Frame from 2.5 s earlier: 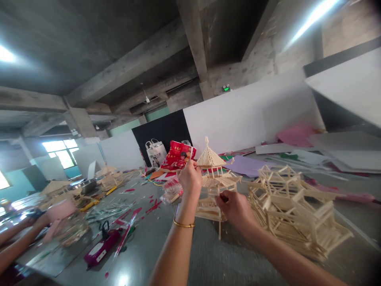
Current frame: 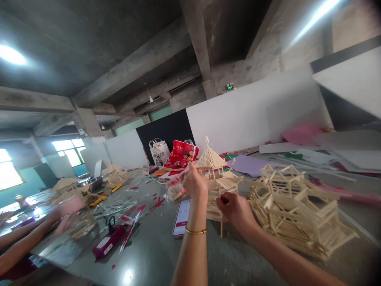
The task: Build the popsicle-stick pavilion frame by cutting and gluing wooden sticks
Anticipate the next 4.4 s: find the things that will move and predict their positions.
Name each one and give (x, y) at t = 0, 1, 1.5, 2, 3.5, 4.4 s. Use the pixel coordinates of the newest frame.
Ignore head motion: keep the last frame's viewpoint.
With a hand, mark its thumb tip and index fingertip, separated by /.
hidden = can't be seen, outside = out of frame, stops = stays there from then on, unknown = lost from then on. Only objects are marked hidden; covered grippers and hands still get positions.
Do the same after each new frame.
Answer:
wooden stick pavilion with pointed roof: (214, 183) (215, 181) (213, 173) hidden (209, 167) (209, 167)
short wooden stick: (193, 159) (197, 166) (176, 204) (181, 228) (242, 219) (225, 218)
left hand: (196, 170)/(195, 164) (196, 174)/(196, 166) (169, 218)/(159, 209) (172, 238)/(166, 232) (238, 215)/(241, 212) (224, 207)/(226, 207)
right hand: (221, 200)/(224, 208) (221, 200)/(223, 207) (219, 187)/(224, 189) unknown

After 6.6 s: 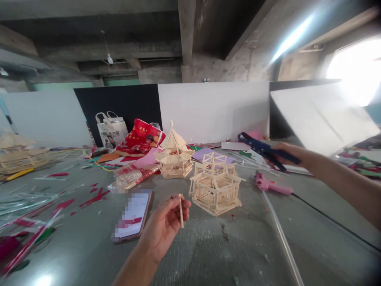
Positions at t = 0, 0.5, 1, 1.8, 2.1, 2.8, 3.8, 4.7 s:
short wooden stick: (181, 211) (190, 222) (194, 212) (195, 210) (194, 209) (191, 210) (190, 208) (189, 206)
dark blue long-handled cutters: hidden (293, 278) (239, 236) (235, 232) (234, 231) (230, 231) (227, 229) (226, 229)
left hand: (180, 200)/(181, 199) (194, 211)/(195, 209) (195, 210)/(195, 210) (197, 213)/(195, 212) (195, 213)/(196, 212) (192, 214)/(195, 211) (189, 213)/(188, 217) (189, 213)/(188, 217)

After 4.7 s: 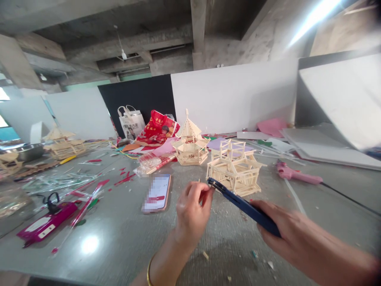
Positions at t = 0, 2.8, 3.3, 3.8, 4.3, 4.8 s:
short wooden stick: (209, 184) (194, 194) (198, 187) (195, 183) (197, 190) (200, 186)
dark blue long-handled cutters: (245, 207) hidden hidden (256, 154) (262, 156) (262, 156)
left hand: (210, 190)/(209, 193) (193, 176)/(196, 184) (200, 180)/(200, 182) (196, 178)/(197, 179) (201, 185)/(198, 189) (197, 195)/(195, 199)

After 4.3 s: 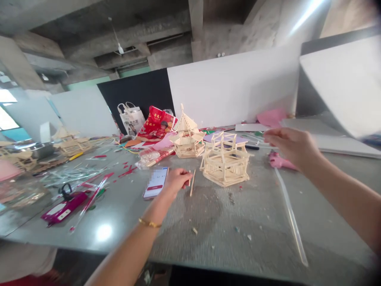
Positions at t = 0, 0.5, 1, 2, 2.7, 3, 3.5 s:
short wooden stick: (190, 179) (191, 175) (193, 170) (202, 178) stops
longer wooden stick: (192, 183) (190, 181) (191, 160) (196, 164) stops
left hand: (194, 174)/(191, 178) (190, 184)/(189, 187) (195, 167)/(195, 175) (203, 172)/(204, 177) (205, 172)/(202, 179) stops
right hand: (266, 138)/(264, 137) (211, 196)/(210, 201) (191, 181)/(196, 191) (203, 183)/(204, 193) (207, 187)/(203, 193) (206, 191)/(202, 194) (206, 187)/(207, 198)

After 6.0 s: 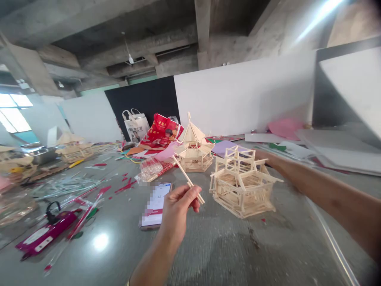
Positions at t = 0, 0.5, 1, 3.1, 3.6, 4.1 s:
short wooden stick: (195, 195) (199, 200) (213, 233) (207, 252) (206, 254) hidden
longer wooden stick: (188, 179) (193, 183) (219, 210) (216, 228) (217, 230) (217, 224)
left hand: (198, 188)/(201, 193) (201, 190)/(203, 201) (218, 227)/(212, 241) (212, 244)/(207, 258) (214, 245)/(206, 259) (210, 239)/(206, 252)

